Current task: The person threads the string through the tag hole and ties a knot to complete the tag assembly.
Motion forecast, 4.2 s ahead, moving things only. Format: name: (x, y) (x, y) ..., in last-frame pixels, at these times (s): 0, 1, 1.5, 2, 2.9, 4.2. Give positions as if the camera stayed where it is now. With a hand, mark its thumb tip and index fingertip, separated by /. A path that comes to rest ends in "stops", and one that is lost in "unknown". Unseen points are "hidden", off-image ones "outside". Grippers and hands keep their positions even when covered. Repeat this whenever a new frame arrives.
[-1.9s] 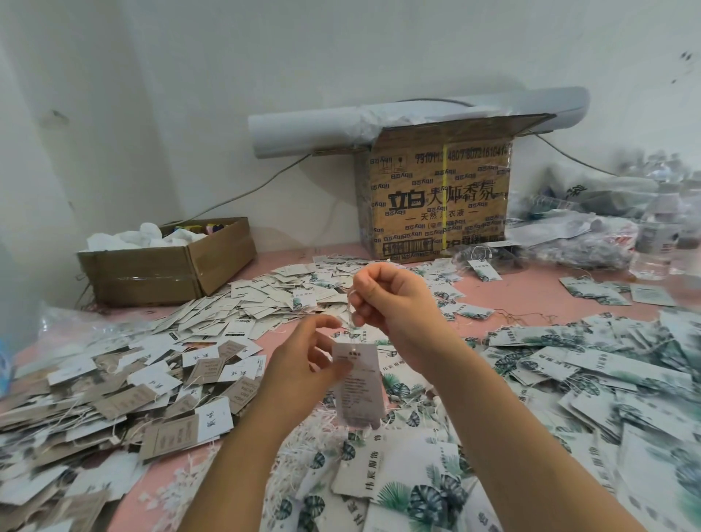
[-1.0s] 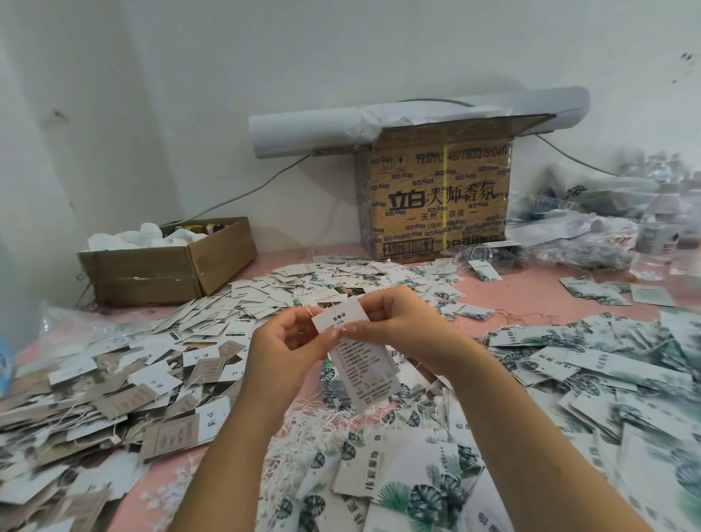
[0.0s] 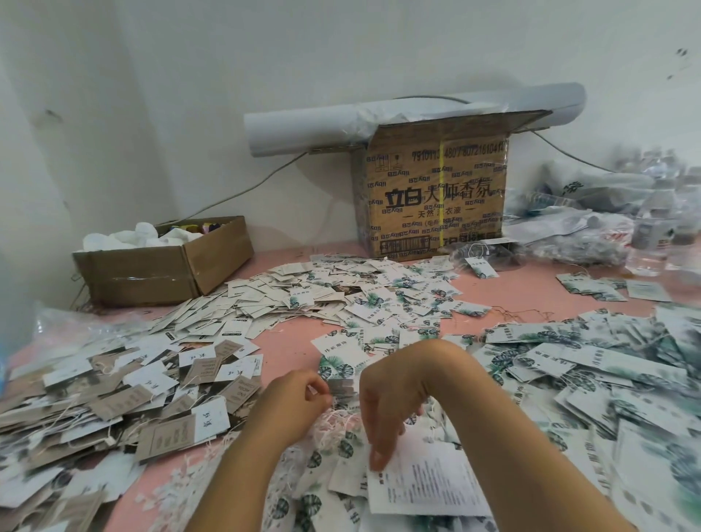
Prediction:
leaf-print tag with text on its back: (425, 479) (424, 495) stops
white tag with green leaf print: hidden hidden hidden (346, 369) (342, 353) (316, 353)
thin white string: hidden (345, 364) (335, 343) (335, 330) hidden hidden
left hand: (334, 393)/(333, 394) (350, 357)/(353, 360) (340, 331)/(344, 327) (333, 323)/(341, 327) (331, 371)/(334, 351) (316, 354)/(313, 337)
right hand: (365, 464)/(375, 453) (340, 374)/(338, 377) (330, 350)/(335, 359) (337, 333)/(338, 336) (349, 364)/(381, 366) (410, 356)/(408, 361)

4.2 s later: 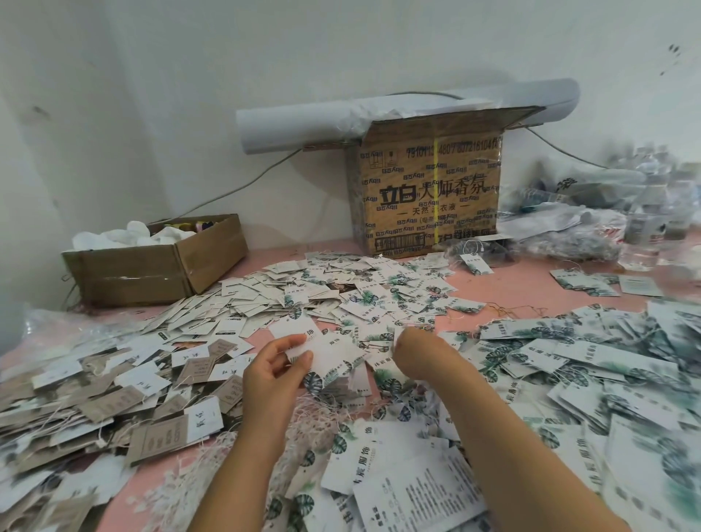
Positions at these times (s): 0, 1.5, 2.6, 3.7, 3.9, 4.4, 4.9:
white tag with green leaf print: (310, 351) (312, 357) (321, 363) (332, 366) (328, 356) (333, 352) (339, 345)
thin white string: hidden hidden hidden (329, 333) (337, 318) (337, 306) (330, 298)
left hand: (310, 353)/(306, 336) (320, 356)/(316, 337) (308, 341)/(311, 312) (328, 330)/(331, 330) (328, 334)/(314, 304) (327, 327)/(308, 300) (322, 316)/(318, 292)
right hand: (404, 353)/(403, 359) (398, 319)/(403, 330) (330, 327)/(316, 337) (327, 324)/(330, 329) (336, 315)/(340, 321) (337, 300)/(335, 304) (329, 292)/(329, 295)

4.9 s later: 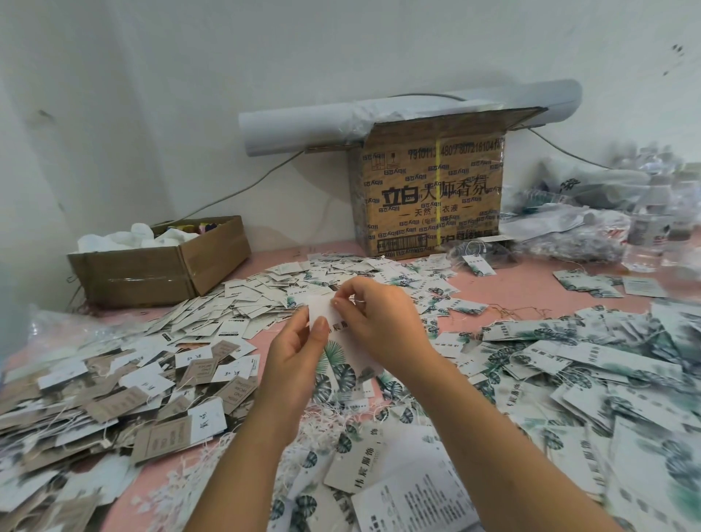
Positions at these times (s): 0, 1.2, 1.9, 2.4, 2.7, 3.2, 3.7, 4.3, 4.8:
white tag with green leaf print: (342, 347) (336, 360) (324, 381) (344, 383) (348, 387) (354, 390) (357, 390) (356, 391) (346, 390)
thin white string: (333, 299) (308, 313) (319, 332) (332, 325) (334, 328) (336, 336) (339, 332) (338, 339) (333, 337)
left hand: (324, 317)/(321, 293) (309, 319)/(315, 316) (270, 309)/(273, 309) (308, 325)/(306, 305) (319, 324)/(321, 316) (333, 321)/(332, 318) (334, 325)/(336, 324) (336, 325)/(337, 326) (335, 319)/(324, 319)
right hand: (332, 294)/(332, 296) (306, 315)/(309, 319) (359, 301)/(353, 321) (359, 315)/(357, 311) (347, 321)/(339, 317) (326, 317)/(324, 317) (331, 320)/(328, 312) (328, 322)/(330, 323) (323, 316)/(324, 321)

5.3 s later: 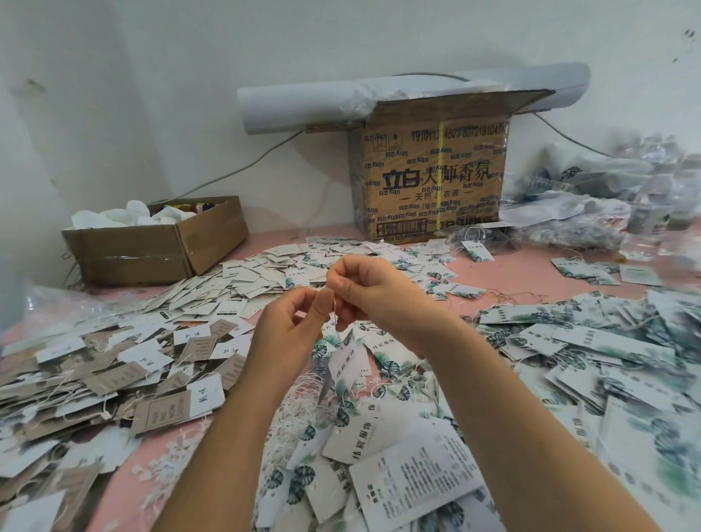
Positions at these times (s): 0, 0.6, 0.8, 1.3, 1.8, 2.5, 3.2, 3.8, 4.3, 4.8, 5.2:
white tag with green leaf print: (348, 367) (367, 345) (363, 339) (335, 323) (385, 415) (390, 457) (390, 464) stops
thin white string: (332, 306) (356, 278) (364, 269) hidden hidden hidden hidden hidden hidden hidden hidden
thin white string: hidden hidden hidden hidden hidden hidden (324, 359) (332, 313) (325, 342) (321, 337) (316, 329)
left hand: (333, 288)/(338, 306) (348, 331)/(353, 304) (345, 324)/(345, 293) (315, 308)/(307, 274) (313, 368)/(319, 371) (313, 394)/(316, 398) (323, 352)/(325, 364) (327, 348)/(326, 362) (325, 331)/(333, 354) (320, 315)/(322, 350) (316, 311)/(326, 337)
right hand: (325, 281)/(329, 293) (357, 246)/(356, 248) (371, 246)/(365, 244) (352, 297)/(335, 301) (379, 388)/(374, 382) (345, 411)/(359, 411) (324, 354)/(320, 350) (341, 277)/(344, 293) (319, 322)/(326, 321) (318, 336)/(327, 342) (317, 323)/(320, 328)

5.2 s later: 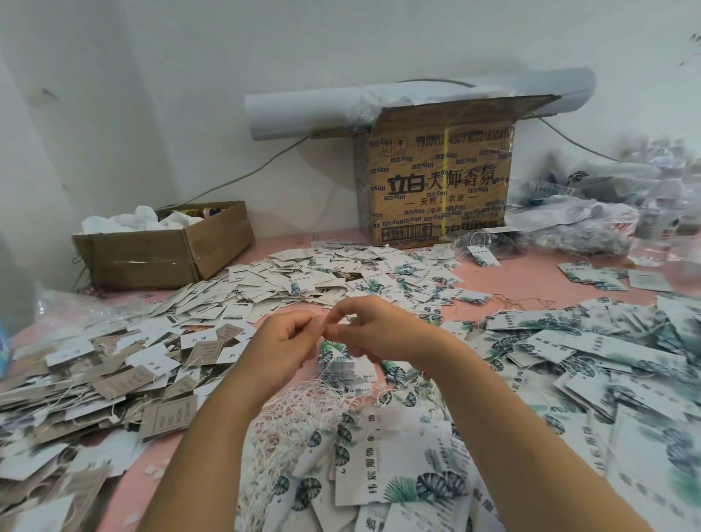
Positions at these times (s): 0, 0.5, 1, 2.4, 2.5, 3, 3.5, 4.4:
white tag with green leaf print: hidden hidden (341, 337) (319, 334) (316, 333) (330, 331) (340, 316) (351, 327)
thin white string: (322, 335) (335, 345) hidden hidden hidden hidden hidden hidden
left hand: (322, 316)/(332, 343) (340, 335)/(344, 340) (325, 349)/(315, 348) (309, 344)/(312, 348) (311, 349)/(313, 357) (332, 347)/(328, 358) (341, 344)/(335, 356) (357, 379)/(348, 354)
right hand: (324, 329)/(327, 334) (338, 361)/(336, 344) (359, 323)/(366, 335) (345, 349)/(348, 361) (342, 349)/(347, 364) (324, 339)/(339, 350) (328, 336)/(354, 342) (338, 316)/(373, 329)

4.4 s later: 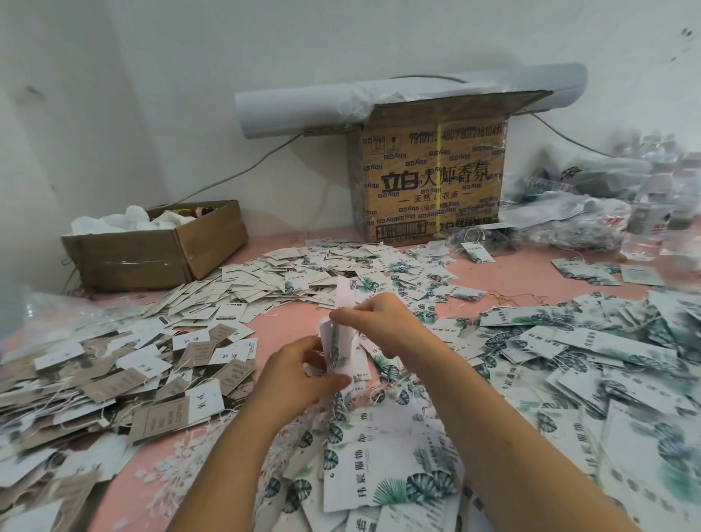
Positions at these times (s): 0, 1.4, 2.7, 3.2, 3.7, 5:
white tag with green leaf print: (343, 326) (352, 318) (303, 331) (304, 335) (314, 342) (296, 352)
left hand: (350, 378)/(341, 353) (336, 368)/(330, 346) (304, 330)/(305, 325) (295, 324)/(305, 330) (305, 332)/(318, 342) (290, 355)/(295, 364)
right hand: (330, 314)/(365, 328) (335, 317)/(373, 331) (384, 354)/(404, 355) (376, 357)/(399, 353) (371, 351)/(399, 351) (302, 381)/(311, 385)

